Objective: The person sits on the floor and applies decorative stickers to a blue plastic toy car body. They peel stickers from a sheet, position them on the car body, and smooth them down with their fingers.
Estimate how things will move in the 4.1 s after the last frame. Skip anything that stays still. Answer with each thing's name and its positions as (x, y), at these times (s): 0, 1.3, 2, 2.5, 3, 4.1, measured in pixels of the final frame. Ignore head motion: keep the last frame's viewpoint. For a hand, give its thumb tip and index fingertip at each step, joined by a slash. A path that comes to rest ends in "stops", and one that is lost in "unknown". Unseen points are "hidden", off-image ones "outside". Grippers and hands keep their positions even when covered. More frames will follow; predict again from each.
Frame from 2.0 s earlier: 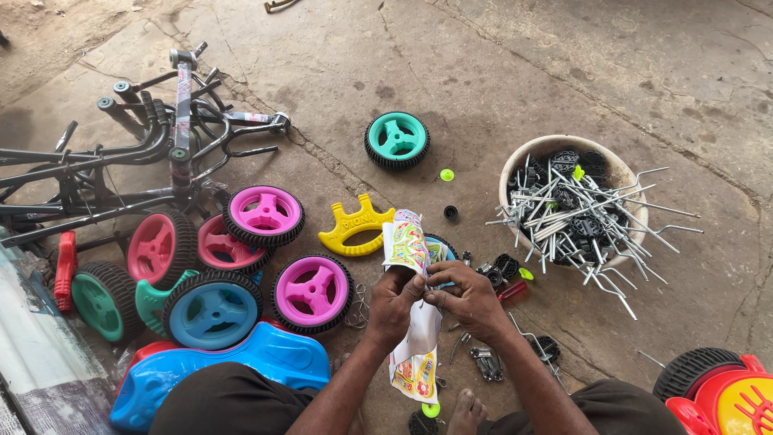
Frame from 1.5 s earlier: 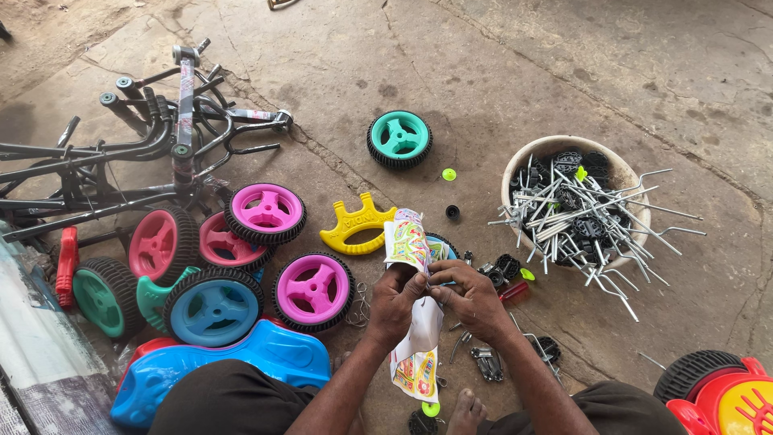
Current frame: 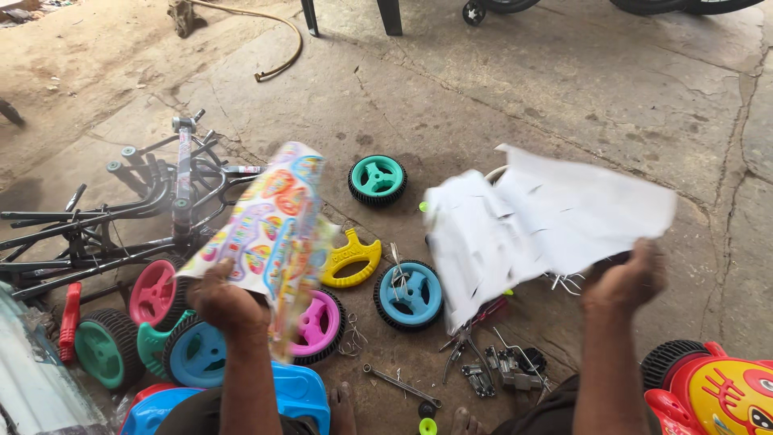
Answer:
sticker sheet with colorful hearts: (268, 236) (425, 326) (425, 326) (419, 317) (409, 290) (413, 248)
large sticker sheet with oval logos: (537, 224) (650, 231) hidden hidden hidden hidden
left hand: (227, 265)/(223, 254) (531, 275)/(540, 252) (361, 280)/(359, 283) (376, 345)/(357, 350) (367, 276)/(368, 262) (273, 261)/(262, 254)
right hand: (642, 237)/(639, 229) (673, 267)/(631, 224) unknown

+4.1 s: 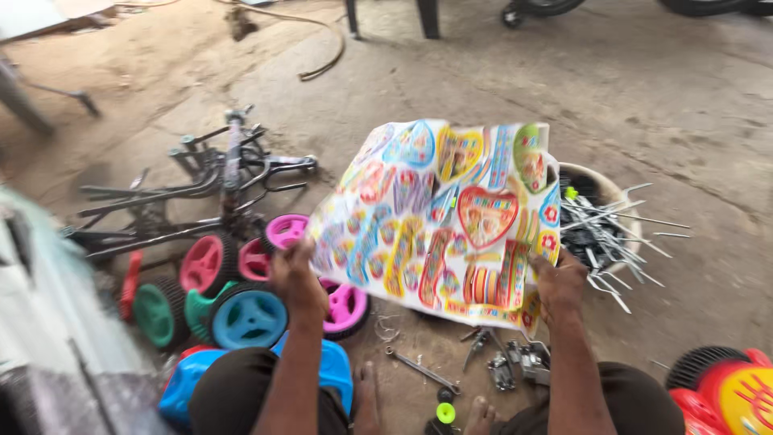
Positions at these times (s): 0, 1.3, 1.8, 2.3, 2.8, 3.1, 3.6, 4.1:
sticker sheet with colorful hearts: (441, 224) (482, 228) (456, 231) (471, 226) (450, 230) (450, 232) (451, 232) (461, 224)
blue heart-shaped sticker: (411, 145) (473, 156) (410, 182) (425, 180) stops
left hand: (310, 238)/(300, 232) (423, 228)/(440, 220) (367, 242)/(355, 231) (375, 227)/(368, 224) (360, 222)/(363, 218) (360, 222)/(362, 221) stops
right hand: (527, 248)/(531, 240) (538, 252)/(529, 245) (574, 257)/(577, 247) (585, 248)/(583, 243) (571, 242)/(570, 241) (572, 240)/(571, 240) (573, 239)/(570, 240) (575, 226)/(583, 241)

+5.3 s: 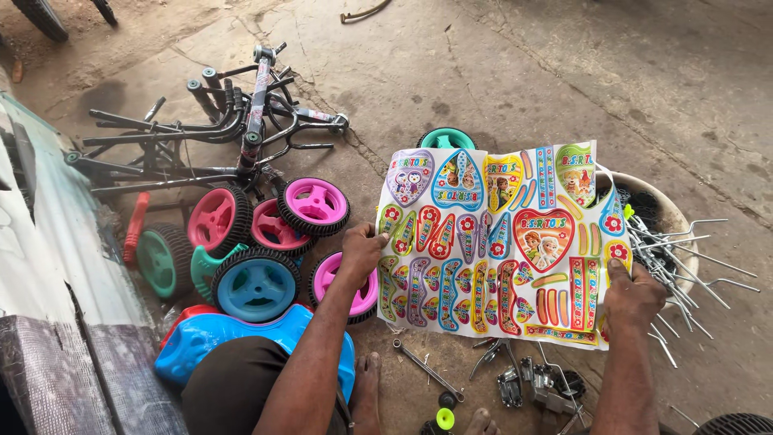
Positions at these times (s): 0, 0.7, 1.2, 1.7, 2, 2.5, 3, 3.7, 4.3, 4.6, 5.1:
sticker sheet with colorful hearts: (501, 244) (527, 270) (519, 287) (520, 274) (515, 254) (452, 282) (437, 282) (440, 290) (445, 292) stops
blue heart-shaped sticker: (458, 182) (464, 214) (468, 235) (447, 262) (432, 281) (462, 288) hidden hidden hidden hidden hidden
left hand: (394, 229)/(393, 231) (377, 288)/(373, 279) (410, 278)/(392, 246) (430, 264)/(417, 213) (426, 280)/(419, 274) (452, 275)/(447, 278) (432, 307)/(433, 303) (428, 304)/(439, 310) (431, 319)/(435, 317) (430, 323)/(434, 322) (439, 324)/(443, 324)
right hand: (613, 256)/(610, 257) (598, 269)/(606, 273) (574, 267)/(577, 259) (602, 285)/(594, 274) (614, 246)/(621, 231) (481, 280)/(484, 260) (439, 325)/(448, 299) (434, 326)/(440, 309) (439, 333)/(440, 316) (441, 340)/(441, 321) (448, 337)/(445, 327)

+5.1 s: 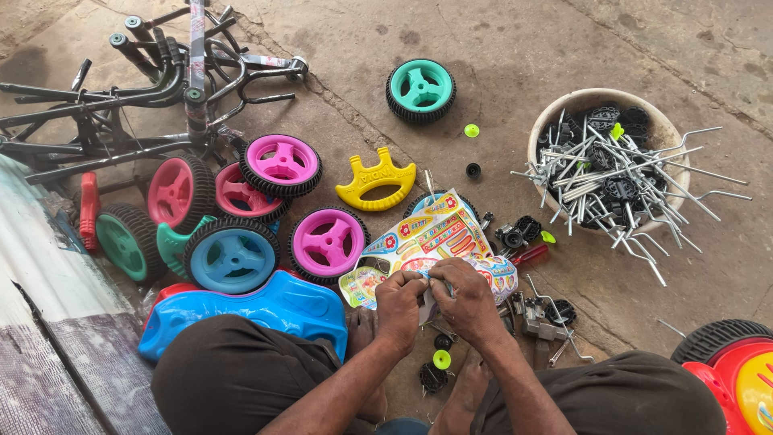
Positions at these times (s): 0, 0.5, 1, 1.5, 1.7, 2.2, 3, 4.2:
sticker sheet with colorful hearts: (430, 245) (430, 245) (432, 246) (418, 209) (415, 219) (392, 208) (389, 213) (390, 217)
blue heart-shaped sticker: hidden hidden hidden (427, 244) (429, 243) (426, 225) (435, 228) (439, 238)
left hand: (426, 273)/(429, 273) (429, 272)/(432, 271) (413, 260)/(419, 270) (412, 259)/(410, 271) (406, 248)/(406, 257) (409, 243)/(414, 233) (432, 254)/(430, 255) (436, 265)/(437, 261)
right hand: (436, 284)/(433, 275) (441, 275)/(439, 272) (424, 296)/(425, 271) (419, 290)/(427, 256) (412, 294)/(425, 255) (431, 282)/(435, 256) (438, 273)/(438, 256) (448, 273)/(443, 266)

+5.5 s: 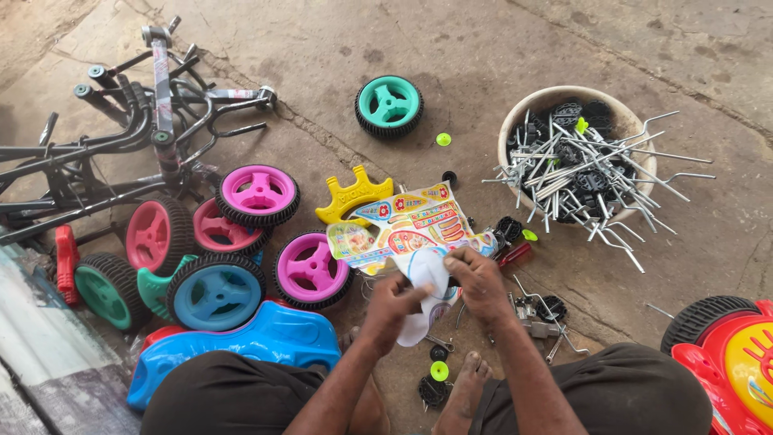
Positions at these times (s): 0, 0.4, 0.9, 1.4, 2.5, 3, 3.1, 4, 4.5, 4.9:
sticker sheet with colorful hearts: (408, 236) (414, 240) (413, 245) (412, 252) (386, 289) stops
blue heart-shaped sticker: (429, 268) (411, 270) (425, 273) (457, 261) (484, 187) (508, 189) (501, 188) (530, 197) (556, 188) (644, 177)
blue plastic toy car body: (236, 343) (236, 343) (236, 343) (236, 343) (236, 343) (236, 343) (234, 393) (234, 385) (229, 371) (254, 231)
pink plastic toy car body: hidden hidden hidden hidden hidden hidden hidden hidden (281, 248) (236, 291)
left hand: (425, 279)/(429, 277) (417, 270)/(417, 266) (410, 284)/(407, 272) (408, 290)/(414, 270) (189, 275)/(178, 273) (292, 337)/(286, 325) (329, 345)/(330, 322) (319, 356)/(324, 327) (266, 298)/(248, 275) (118, 125)/(104, 124)
right hand: (448, 262)/(443, 265) (420, 294)/(431, 272) (441, 273)/(437, 275) (478, 250)/(474, 250) (508, 210)/(509, 201) (521, 213)/(519, 208) (515, 211)/(514, 206) (544, 218)/(539, 216) (566, 217)/(562, 212) (647, 213)/(646, 213)

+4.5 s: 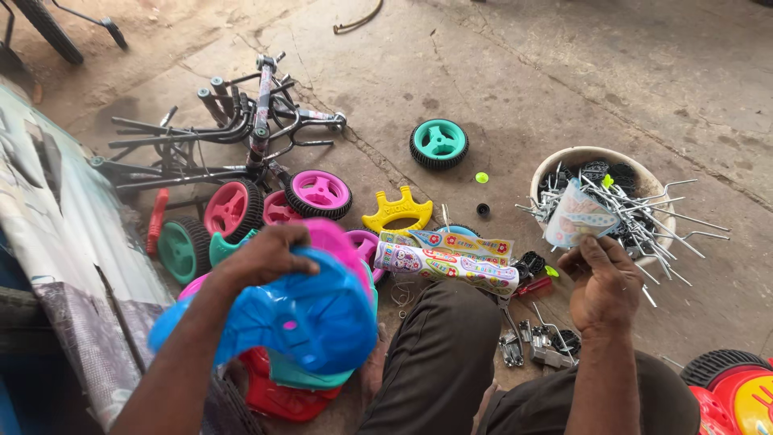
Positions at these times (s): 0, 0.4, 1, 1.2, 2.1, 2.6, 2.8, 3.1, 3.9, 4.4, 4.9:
blue heart-shaped sticker: (580, 216) (656, 209) outside (666, 335) (507, 429) (504, 422) (510, 415) (523, 417) (520, 409) stops
blue plastic toy car body: (284, 314) (344, 189) (523, 308) (503, 342) (515, 355) stops
pink plastic toy car body: (329, 242) (284, 271) stops
left hand: (316, 271)/(304, 250) (274, 99)/(260, 99) (429, 159)/(419, 145) (441, 225)/(429, 205) (485, 397)/(481, 351) (489, 387)/(470, 343) (498, 406)/(475, 377) (502, 420)/(475, 371) (499, 403)/(486, 370) (499, 405)/(498, 370) (500, 410)/(498, 371)
right hand: (587, 241)/(584, 238) (658, 240)/(657, 239) outside (694, 403)/(699, 398) (555, 431)/(563, 395) (551, 410)/(544, 402) (561, 404)/(552, 396) (574, 397)/(559, 394) (564, 385)/(559, 385) (562, 391)/(557, 392) (560, 389)/(555, 393)

